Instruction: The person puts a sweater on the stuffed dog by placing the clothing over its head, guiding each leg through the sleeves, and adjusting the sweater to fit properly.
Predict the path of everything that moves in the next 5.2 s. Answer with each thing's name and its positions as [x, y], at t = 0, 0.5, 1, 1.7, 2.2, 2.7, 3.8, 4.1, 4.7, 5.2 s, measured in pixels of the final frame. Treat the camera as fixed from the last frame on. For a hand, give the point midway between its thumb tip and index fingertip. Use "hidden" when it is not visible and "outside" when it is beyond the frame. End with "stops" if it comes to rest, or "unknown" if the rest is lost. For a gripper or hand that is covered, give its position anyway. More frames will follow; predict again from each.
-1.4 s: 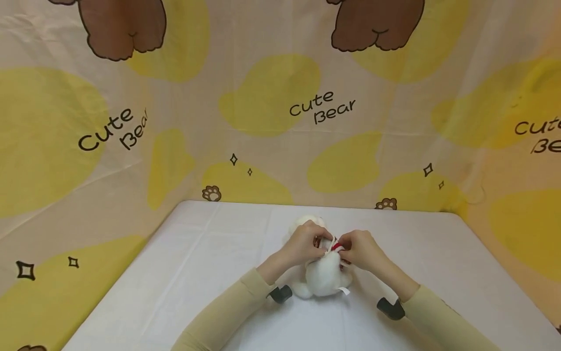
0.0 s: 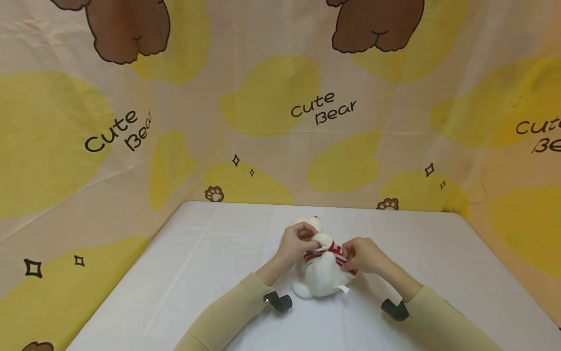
white stuffed dog: [323, 263] [323, 262] [321, 262] [321, 262] [322, 262] [322, 262] [324, 226] [327, 224] [322, 241] [321, 241]
red and white striped sweater: [333, 252] [332, 252] [332, 255] [333, 256] [333, 256] [333, 255] [331, 240] [330, 245] [338, 256] [337, 257]
left hand: [314, 240] [317, 236] [308, 256] [297, 273] [302, 244] [297, 246] [311, 229] [313, 231] [309, 244] [297, 237]
right hand: [342, 266] [339, 262] [342, 263] [341, 268] [343, 248] [339, 251] [332, 236] [337, 235] [336, 251] [340, 241]

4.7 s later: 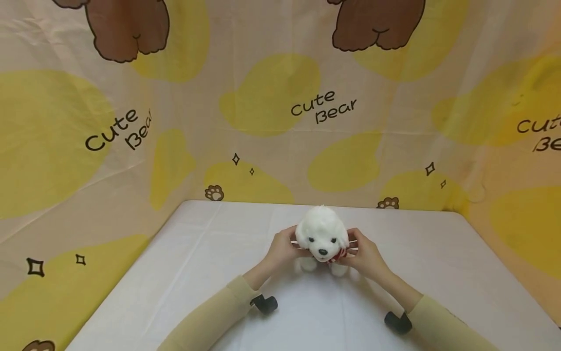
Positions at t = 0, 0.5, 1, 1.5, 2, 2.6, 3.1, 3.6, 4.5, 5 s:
red and white striped sweater: [338, 254] [337, 256] [338, 255] [335, 257] [327, 249] [326, 249] [323, 247] [325, 246] stops
left hand: [309, 242] [297, 236] [317, 218] [315, 219] [305, 212] stops
right hand: [336, 249] [340, 240] [328, 221] [331, 226] [336, 235] [330, 228] [338, 239] [346, 242] [349, 253] [346, 240]

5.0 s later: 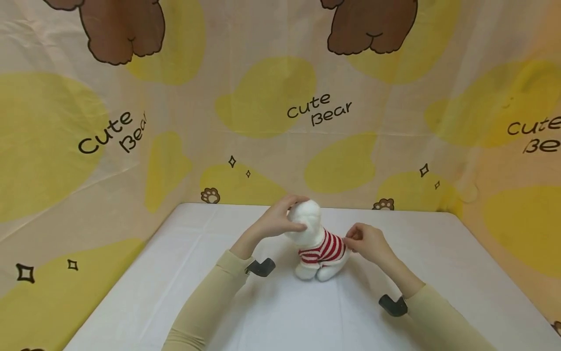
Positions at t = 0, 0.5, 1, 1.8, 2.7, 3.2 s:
red and white striped sweater: [324, 249] [325, 249] [325, 250] [324, 253] [316, 257] hidden
left hand: [304, 214] [305, 215] [306, 215] [303, 214] [294, 206] unknown
right hand: [342, 241] [331, 238] [336, 234] [325, 235] [308, 226] unknown

